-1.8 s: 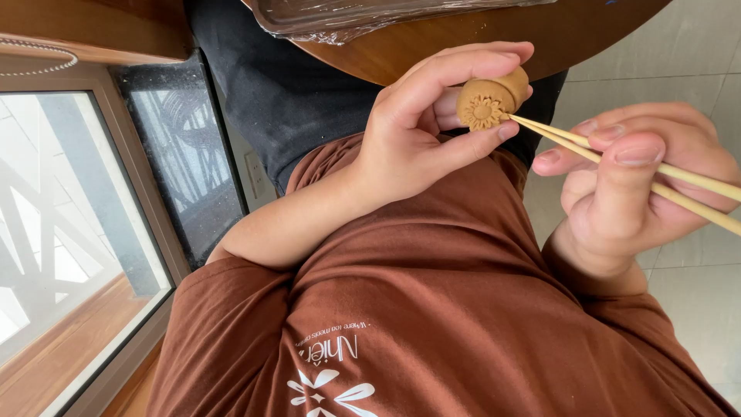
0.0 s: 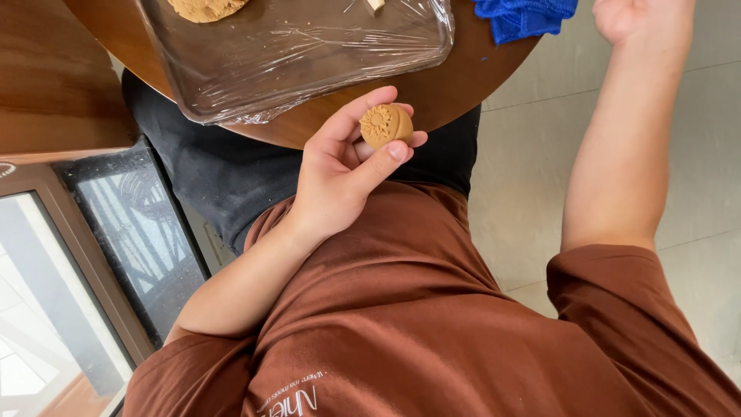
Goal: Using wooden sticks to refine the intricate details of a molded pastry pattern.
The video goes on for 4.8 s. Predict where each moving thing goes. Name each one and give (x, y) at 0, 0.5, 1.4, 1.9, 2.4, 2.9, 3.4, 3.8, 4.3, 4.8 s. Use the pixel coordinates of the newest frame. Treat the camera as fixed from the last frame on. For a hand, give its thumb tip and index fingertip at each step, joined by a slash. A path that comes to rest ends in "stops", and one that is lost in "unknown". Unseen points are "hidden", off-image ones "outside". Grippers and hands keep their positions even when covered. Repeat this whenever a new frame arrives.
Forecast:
brown flower-patterned pastry: (386, 126) (389, 125) (402, 140) (404, 144) (405, 145) (405, 146) (404, 147) (393, 135) (391, 139) (392, 141)
pair of pointed wooden sticks: hidden hidden (539, 201) (528, 198) (528, 197) (527, 197) (528, 197) (524, 178) (519, 183) (520, 185)
left hand: (401, 150)/(392, 94) (404, 149)/(392, 87) (428, 176)/(406, 104) (430, 179)/(409, 106) (431, 180)/(410, 108) (431, 181)/(410, 109) (430, 182)/(409, 111) (423, 164)/(397, 108) (424, 163)/(393, 112) (422, 163)/(395, 116)

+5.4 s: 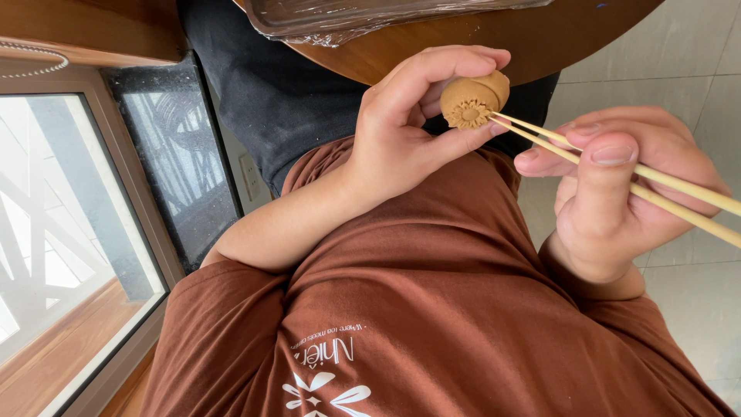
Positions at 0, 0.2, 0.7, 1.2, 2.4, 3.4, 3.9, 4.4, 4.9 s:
brown flower-patterned pastry: (474, 100) (474, 100) (476, 103) (475, 111) (478, 106) (472, 85) (474, 77) (480, 71) (472, 72)
pair of pointed wooden sticks: (619, 170) (620, 171) (625, 170) (617, 160) (624, 165) (642, 140) outside (738, 42) (722, 71)
left hand: (504, 131)/(487, 71) (504, 131)/(488, 71) (508, 139)/(490, 75) (506, 148)/(489, 83) (508, 137)/(494, 77) (497, 124)/(487, 50) (486, 117)/(480, 45) (487, 112)/(481, 21) (497, 116)/(480, 16)
right hand: (614, 128)/(577, 143) (618, 128)/(581, 145) (623, 128)/(590, 145) (620, 129)/(578, 142) (637, 136)/(606, 147) (693, 112)/(646, 119) outside unknown

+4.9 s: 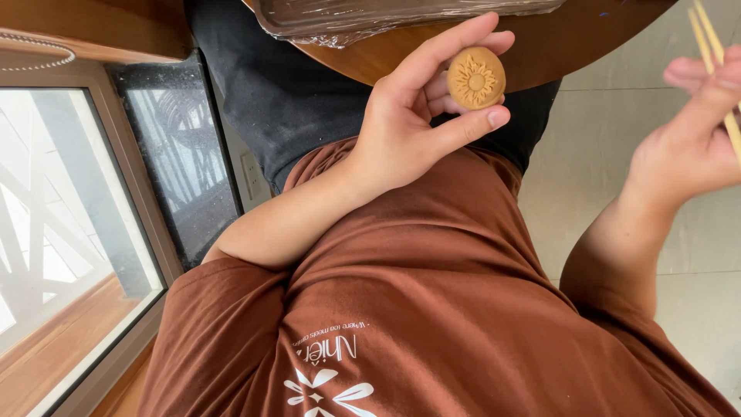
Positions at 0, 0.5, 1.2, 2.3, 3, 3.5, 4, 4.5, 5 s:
brown flower-patterned pastry: (476, 78) (478, 93) (480, 98) (467, 78) (479, 92) (481, 95) (480, 97) (480, 101) (485, 118)
pair of pointed wooden sticks: (720, 83) (621, 203) (613, 204) (620, 166) (625, 157) (624, 154) (623, 157) stops
left hand: (500, 121)/(485, 23) (506, 139)/(495, 43) (508, 145)/(498, 51) (496, 118)/(482, 40) (498, 123)/(494, 60) (502, 126)/(497, 65) (502, 126)/(497, 68) (500, 131)/(496, 70) (506, 154)/(503, 90)
right hand: outside/(715, 61) (618, 182)/(596, 161) (600, 179)/(587, 160) (609, 128)/(566, 132) (629, 125)/(591, 125) (635, 121)/(590, 126) (627, 119)/(589, 125) (630, 125)/(588, 131) (642, 135)/(602, 141)

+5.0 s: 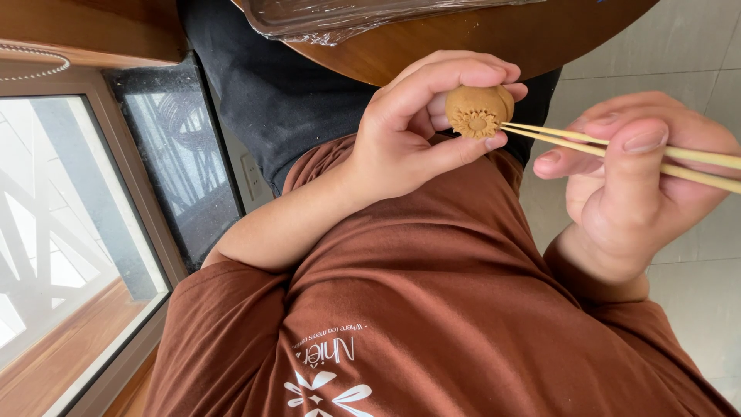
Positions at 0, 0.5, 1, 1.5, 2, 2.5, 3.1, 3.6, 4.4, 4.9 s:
brown flower-patterned pastry: (479, 110) (481, 117) (482, 119) (480, 114) (482, 107) (468, 65) (476, 82) (481, 89) stops
pair of pointed wooden sticks: (625, 151) (625, 150) (628, 153) (627, 154) (630, 151) outside outside (636, 172) (626, 172) (623, 170)
left hand: (503, 146)/(497, 80) (505, 153)/(500, 84) (506, 155)/(503, 86) (507, 148)/(498, 81) (502, 143)/(500, 73) (478, 108)/(464, 13) (491, 129)/(479, 24) (498, 142)/(487, 35) (502, 145)/(494, 42) (501, 144)/(492, 43)
right hand: (644, 122)/(603, 130) (641, 120)/(599, 132) (642, 121)/(605, 133) (650, 120)/(599, 137) (657, 123)/(609, 135) outside outside (671, 166)/(646, 141) (635, 160)/(603, 139) (631, 158)/(593, 139)

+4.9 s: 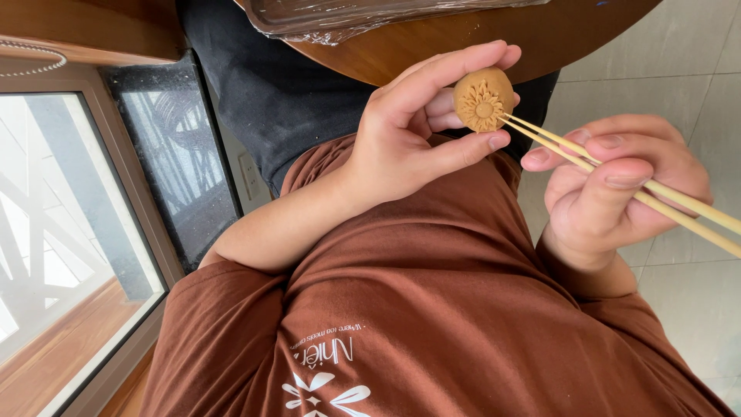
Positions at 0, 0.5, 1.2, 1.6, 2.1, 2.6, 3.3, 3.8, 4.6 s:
brown flower-patterned pastry: (484, 100) (480, 98) (476, 104) (475, 105) (474, 104) (475, 103) (477, 118) stops
left hand: (503, 150)/(496, 49) (500, 148)/(492, 53) (503, 138)/(487, 70) (502, 136)/(485, 72) (500, 135)/(484, 71) (502, 140)/(483, 71) (503, 160)/(484, 83) stops
right hand: (634, 166)/(595, 145) (643, 171)/(624, 152) (641, 136)/(611, 150) (640, 136)/(614, 145) (628, 137)/(616, 142) (631, 137)/(608, 144) (640, 142)/(611, 144) (634, 141)/(600, 146) (641, 139)/(603, 143)

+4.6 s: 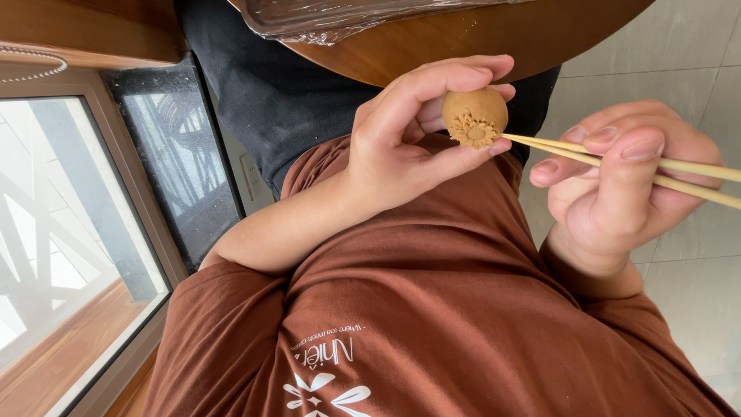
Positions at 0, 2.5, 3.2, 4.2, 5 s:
brown flower-patterned pastry: (475, 116) (487, 87) (482, 96) (481, 98) (476, 94)
pair of pointed wooden sticks: (625, 162) (735, 39) (636, 193) (629, 190) (637, 166)
left hand: (502, 157)/(483, 81) (505, 133)/(502, 37) (500, 142)/(495, 45) (501, 145)/(495, 48) (497, 139)/(484, 55)
right hand: (643, 135)/(604, 139) outside (632, 170)/(605, 150) (619, 163)/(589, 146) (644, 144)/(613, 137)

